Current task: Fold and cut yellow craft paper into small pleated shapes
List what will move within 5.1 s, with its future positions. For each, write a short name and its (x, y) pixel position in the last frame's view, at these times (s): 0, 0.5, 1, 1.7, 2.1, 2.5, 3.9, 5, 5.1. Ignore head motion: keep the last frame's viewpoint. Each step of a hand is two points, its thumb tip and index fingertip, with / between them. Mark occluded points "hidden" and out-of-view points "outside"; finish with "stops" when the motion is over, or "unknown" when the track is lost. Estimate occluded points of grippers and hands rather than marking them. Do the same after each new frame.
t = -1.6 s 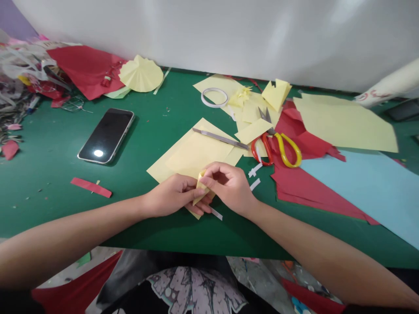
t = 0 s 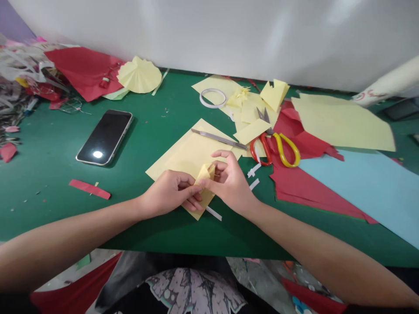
small folded yellow paper: (205, 177) (205, 179) (205, 179) (201, 192) (210, 184) (208, 181) (202, 175) (203, 182) (203, 183)
left hand: (207, 188)/(200, 197) (203, 188)/(200, 199) (202, 188)/(204, 199) (203, 198)/(207, 204) (206, 193)/(208, 201) (204, 191)/(206, 199) (203, 181)/(202, 192) (205, 186)/(205, 188) (205, 185)/(204, 188)
right hand: (201, 180)/(212, 157) (210, 167)/(210, 160) (205, 184)/(202, 187) (201, 189)/(202, 190) (202, 187)/(205, 183) (203, 181)/(205, 180) (204, 182)/(212, 173) (201, 191)/(208, 187) (200, 194)/(208, 190)

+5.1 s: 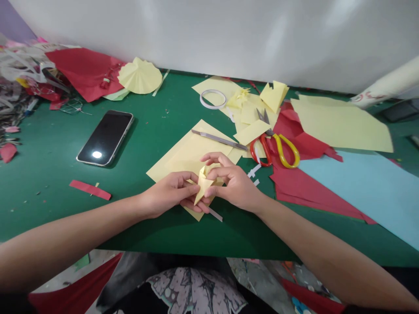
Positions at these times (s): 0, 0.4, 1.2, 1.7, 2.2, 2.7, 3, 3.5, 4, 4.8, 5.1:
small folded yellow paper: (204, 184) (205, 181) (205, 184) (201, 181) (201, 181) (197, 181) (198, 181) (197, 182) (197, 181) (195, 182) (201, 179)
left hand: (205, 186)/(204, 189) (206, 196)/(208, 188) (202, 185)/(201, 194) (192, 183)/(195, 183) (195, 185)/(192, 188) (192, 188)/(182, 193) (198, 181)/(184, 186) (184, 185)/(185, 187) (193, 181)/(187, 183) (186, 185)/(183, 186) (190, 192)/(200, 182)
right hand: (200, 194)/(208, 191) (202, 184)/(209, 187) (204, 190)/(209, 190) (204, 184)/(206, 187) (202, 186)/(209, 186) (203, 179)/(204, 183) stops

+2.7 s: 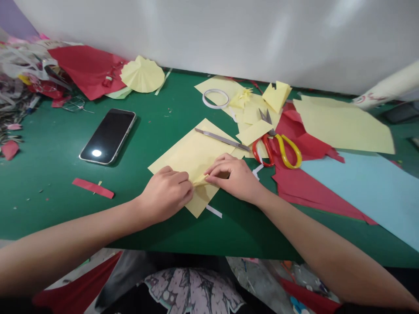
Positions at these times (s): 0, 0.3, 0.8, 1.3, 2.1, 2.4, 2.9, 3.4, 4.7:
small folded yellow paper: (200, 181) (201, 180) (200, 182) (200, 180) (198, 182) (204, 179) (201, 181) (200, 181) (207, 175)
left hand: (195, 187)/(185, 192) (201, 180)/(187, 185) (187, 184)/(188, 186) (196, 180)/(189, 183) (189, 185)/(186, 186) (193, 192)/(203, 182) (191, 196)/(183, 200) (193, 192)/(192, 187) (190, 197)/(198, 193)

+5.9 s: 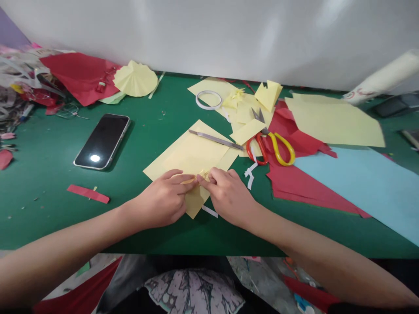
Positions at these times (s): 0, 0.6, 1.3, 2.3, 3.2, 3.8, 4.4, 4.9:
small folded yellow paper: (203, 175) (201, 178) (200, 177) (198, 181) stops
left hand: (190, 197)/(193, 197) (186, 199)/(178, 204) (186, 201)/(179, 204) (187, 203)/(180, 209) (189, 186)/(190, 185) (190, 183)/(192, 183) (190, 181)/(191, 184) (189, 182)/(186, 187)
right hand: (210, 185)/(197, 178) (203, 197)/(194, 187) (205, 198)/(193, 182) (209, 187)/(207, 183) (204, 179)/(197, 176) (202, 177)/(197, 179) stops

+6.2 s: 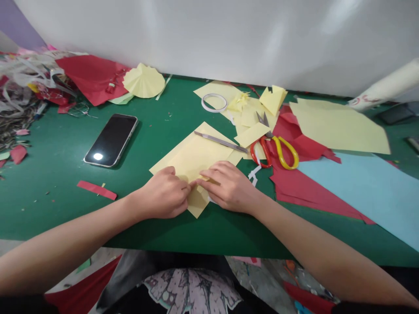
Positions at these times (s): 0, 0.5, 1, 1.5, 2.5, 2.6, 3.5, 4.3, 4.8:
small folded yellow paper: (202, 180) (201, 180) (203, 180) (206, 180) (211, 157) (212, 149) (222, 159) (220, 164) (218, 165)
left hand: (190, 193)/(181, 196) (191, 192)/(179, 198) (190, 193)/(179, 198) (195, 185)/(184, 189) (207, 162)/(202, 163) (208, 155)/(202, 158) (216, 171)/(205, 182) (219, 175)/(213, 191) (219, 174)/(213, 193)
right hand: (207, 187)/(198, 183) (214, 182)/(207, 178) (217, 178)/(208, 177) (215, 177)/(212, 176) (205, 162)/(207, 160) (207, 155)/(208, 154) (212, 165)/(211, 168) (215, 165)/(215, 174) (214, 165)/(220, 179)

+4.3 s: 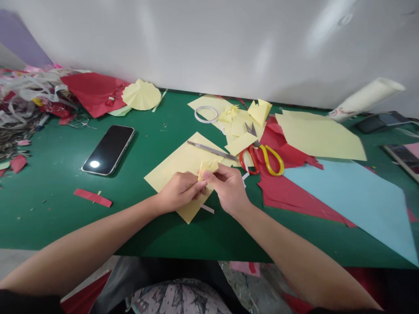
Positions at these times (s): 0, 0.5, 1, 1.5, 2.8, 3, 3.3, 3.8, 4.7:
small folded yellow paper: (208, 171) (206, 172) (206, 169) (204, 167) (195, 164) (195, 163) (197, 164) (200, 166) (203, 166)
left hand: (207, 181)/(202, 197) (207, 180)/(202, 198) (203, 178)/(200, 193) (198, 171)/(199, 182) (198, 171)/(194, 170) (199, 170)/(195, 169) (198, 170)/(194, 168) (196, 175)/(197, 170) (201, 179)/(199, 172)
right hand: (203, 173)/(203, 180) (202, 172)/(208, 185) (203, 173)/(208, 183) (201, 175)/(206, 172) (199, 173)/(198, 169) (200, 172)/(199, 169) (201, 172)/(201, 169) (198, 177)/(205, 166) (199, 175)/(206, 167)

